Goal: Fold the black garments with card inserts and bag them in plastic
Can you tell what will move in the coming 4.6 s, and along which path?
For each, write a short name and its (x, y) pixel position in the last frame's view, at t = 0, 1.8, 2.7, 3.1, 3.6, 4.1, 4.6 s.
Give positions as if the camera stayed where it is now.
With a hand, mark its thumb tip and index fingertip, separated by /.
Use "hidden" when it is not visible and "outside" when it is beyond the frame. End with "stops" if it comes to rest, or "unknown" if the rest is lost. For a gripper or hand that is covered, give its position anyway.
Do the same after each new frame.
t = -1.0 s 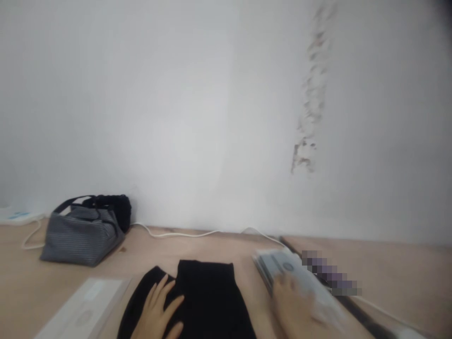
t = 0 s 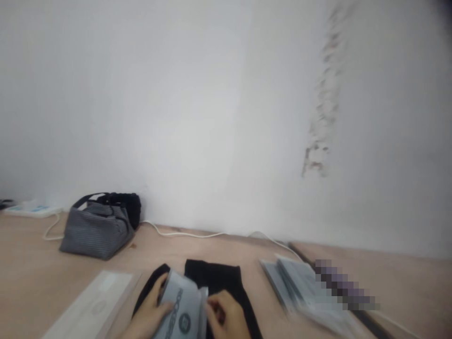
plastic bag with printed logo: (182, 311) (186, 311) (130, 303) (106, 299) stops
black garment: (208, 292) (208, 292) (208, 292) (208, 292) (204, 304) (206, 309) (205, 301)
left hand: (170, 304)/(173, 276) (177, 291)/(181, 278) unknown

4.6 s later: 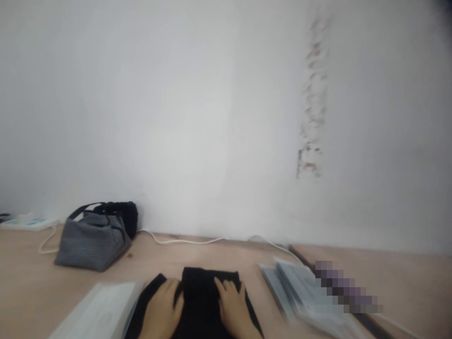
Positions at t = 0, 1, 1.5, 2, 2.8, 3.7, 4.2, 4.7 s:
plastic bag with printed logo: (307, 291) (307, 291) (307, 291) (307, 291) (307, 291) (284, 290) (270, 290) (187, 314)
black garment: (198, 307) (197, 301) (196, 300) (193, 307) (184, 295) (189, 301) stops
left hand: (177, 297)/(183, 286) (162, 299)/(178, 281) (169, 297)/(177, 291) (160, 329)/(161, 325) (162, 292)/(170, 282) outside/(191, 312) (183, 320)/(188, 311) (167, 313)/(166, 288)
right hand: (228, 304)/(216, 283) (232, 296)/(224, 289) (227, 298)/(224, 291) (231, 314)/(227, 320) (207, 292)/(209, 274) unknown

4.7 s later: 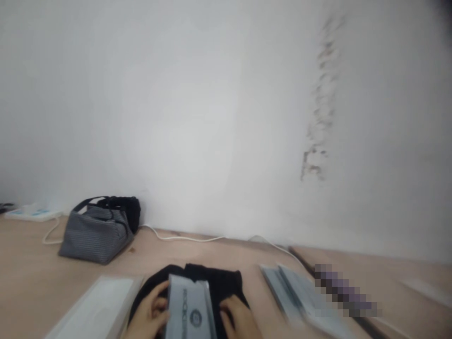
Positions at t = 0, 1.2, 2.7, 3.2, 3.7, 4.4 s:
plastic bag with printed logo: (190, 311) (177, 312) (179, 313) (142, 310) (101, 306) (101, 306)
left hand: (170, 309)/(169, 284) (194, 308)/(200, 294) (159, 308)/(166, 293) unknown

